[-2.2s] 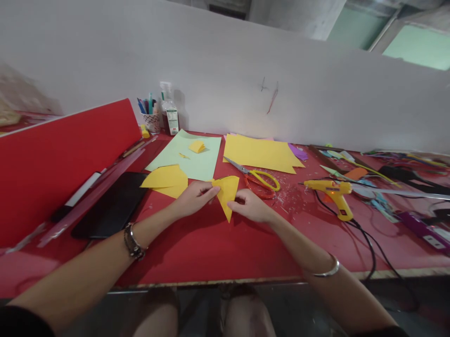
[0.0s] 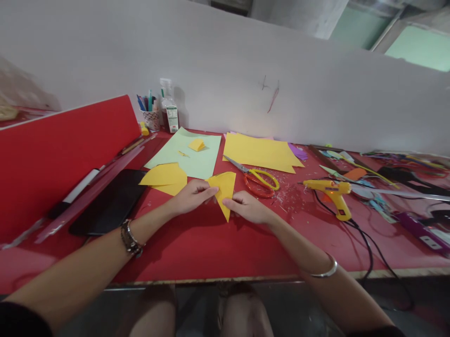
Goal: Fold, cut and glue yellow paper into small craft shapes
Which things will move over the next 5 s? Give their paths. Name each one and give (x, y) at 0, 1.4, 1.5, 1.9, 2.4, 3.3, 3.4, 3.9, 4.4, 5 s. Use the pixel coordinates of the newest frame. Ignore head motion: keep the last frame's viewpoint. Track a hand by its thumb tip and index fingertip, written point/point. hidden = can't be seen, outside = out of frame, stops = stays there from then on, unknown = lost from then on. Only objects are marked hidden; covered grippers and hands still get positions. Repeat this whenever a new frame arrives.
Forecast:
folded yellow paper cone: (224, 190) (215, 177) (215, 177) (215, 176) (214, 177) (217, 188) (217, 187) (211, 179) (208, 176) (207, 175)
left hand: (221, 188)/(207, 204) (211, 174)/(206, 192) (210, 174)/(207, 191) (211, 174)/(206, 191) (209, 174)/(203, 191) (222, 197)/(205, 208) (222, 195)/(208, 210) (218, 187)/(206, 205) (215, 181)/(203, 199) (215, 181)/(202, 199)
right hand: (219, 201)/(233, 214) (225, 201)/(225, 208) (225, 201)/(227, 207) (226, 200)/(230, 206) (228, 201)/(230, 205) (220, 208)/(228, 216) (219, 208)/(225, 218) (226, 195)/(226, 205) (227, 200)/(214, 199) (229, 198)/(218, 202)

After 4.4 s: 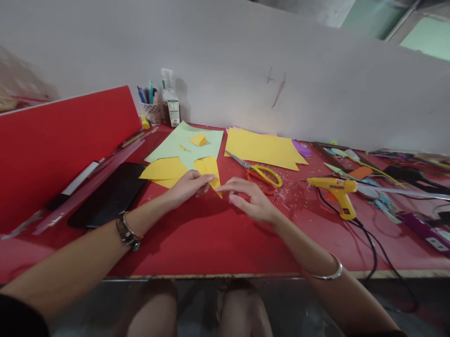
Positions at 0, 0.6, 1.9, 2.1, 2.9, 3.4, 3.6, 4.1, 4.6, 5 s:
left hand: (217, 176)/(204, 195) (216, 176)/(203, 194) (213, 172)/(202, 191) (213, 172)/(202, 191) (218, 177)/(211, 198) (219, 178)/(213, 196) (218, 177)/(214, 195) (216, 175)/(214, 193) (214, 173)/(211, 191) (221, 182)/(214, 200)
right hand: (229, 196)/(215, 195) (231, 194)/(220, 198) (229, 189)/(232, 193) (231, 185)/(237, 195) (225, 196)/(219, 193) (230, 189)/(229, 189) (231, 189)/(232, 187) (233, 186)/(237, 187) (241, 176)/(244, 190) (225, 192)/(231, 199)

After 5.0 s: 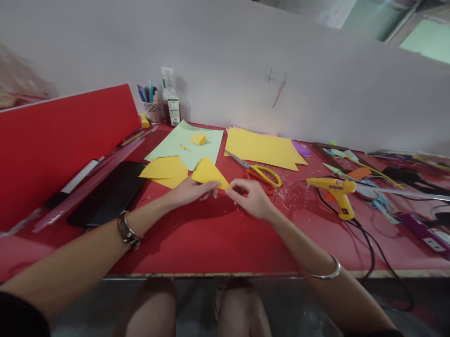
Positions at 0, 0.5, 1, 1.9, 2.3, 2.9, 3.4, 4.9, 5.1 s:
left hand: (220, 182)/(214, 199) (218, 179)/(213, 196) (218, 180)/(213, 197) (217, 177)/(213, 195) (221, 187)/(216, 202) (219, 185)/(214, 199) (218, 181)/(212, 197) (213, 167)/(209, 182) (212, 165)/(210, 182)
right hand: (225, 191)/(230, 198) (229, 188)/(227, 198) (231, 189)/(225, 194) (237, 179)/(238, 194) (224, 192)/(231, 199) (228, 190)/(227, 197) (229, 191)/(232, 199) (259, 178)/(256, 169) (264, 178)/(255, 168)

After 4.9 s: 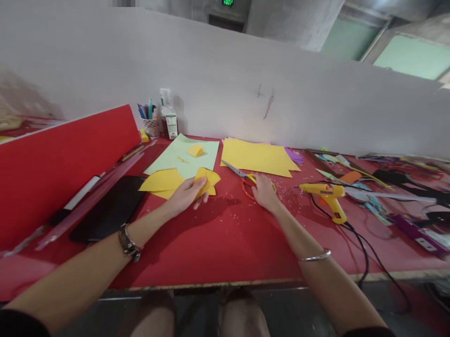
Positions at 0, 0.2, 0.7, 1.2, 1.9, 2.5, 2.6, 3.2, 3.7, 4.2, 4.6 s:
folded yellow paper cone: (206, 179) (205, 177) (188, 168) (192, 169) (191, 168) (184, 167) (182, 166) (185, 169) (186, 171) (186, 172) (188, 175)
yellow and red scissors: (248, 179) (248, 177) (247, 173) (250, 171) (238, 188) (238, 189) (236, 189) stops
left hand: (209, 178)/(206, 193) (208, 177)/(207, 192) (193, 166)/(190, 180) (197, 170)/(190, 181) (195, 168)/(189, 179) (189, 162)/(189, 173) (190, 162)/(189, 172) (195, 164)/(192, 174) (194, 166)/(193, 178) (193, 166)/(192, 180) (196, 169)/(194, 182)
right hand: (255, 186)/(251, 178) (259, 186)/(250, 176) (246, 183)/(251, 178) (242, 181)/(247, 185) (234, 202)/(244, 196) (234, 198)/(248, 200) (234, 200)/(248, 200) (233, 202)/(250, 200) (233, 203)/(248, 203) (233, 207)/(243, 201) (233, 203)/(244, 202)

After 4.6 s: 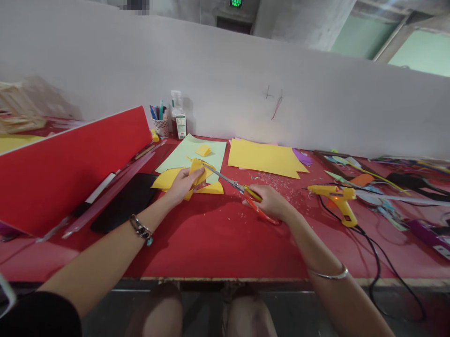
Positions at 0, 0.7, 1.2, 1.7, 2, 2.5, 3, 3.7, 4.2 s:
folded yellow paper cone: (198, 174) (200, 177) (201, 178) (202, 181) (202, 184) (201, 187) (197, 188) (190, 185) (187, 184)
left hand: (205, 168)/(203, 181) (209, 174)/(205, 186) (208, 173)/(205, 185) (211, 178)/(207, 192) (213, 180)/(210, 189) (210, 176)/(218, 177) (207, 177)/(213, 181) (198, 162)/(201, 168) (191, 160)/(189, 173)
right hand: (240, 202)/(251, 202) (240, 203)/(250, 200) (240, 206)/(249, 201) (237, 203)/(248, 201) (237, 203)/(249, 203) (238, 204)/(245, 201) (236, 205)/(244, 200) (238, 202)/(245, 198) (248, 192)/(254, 193)

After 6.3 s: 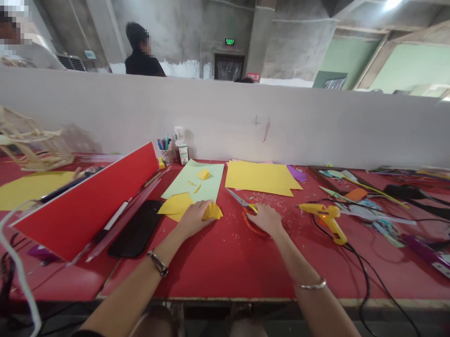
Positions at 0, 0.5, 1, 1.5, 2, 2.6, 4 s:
yellow paper sector: (175, 204) (175, 204) (177, 201) (175, 202) (187, 187) (230, 261) (229, 249)
left hand: (214, 219)/(214, 203) (206, 212)/(206, 200) (177, 199)/(172, 191) (171, 202)/(169, 194) (183, 187)/(187, 179) (218, 304)/(234, 261) (224, 260)/(217, 266)
right hand: (246, 213)/(251, 212) (247, 212)/(252, 210) (250, 209)/(256, 205) (250, 209)/(255, 206) (249, 220)/(244, 201) (246, 264)/(236, 260) (246, 258)/(246, 262)

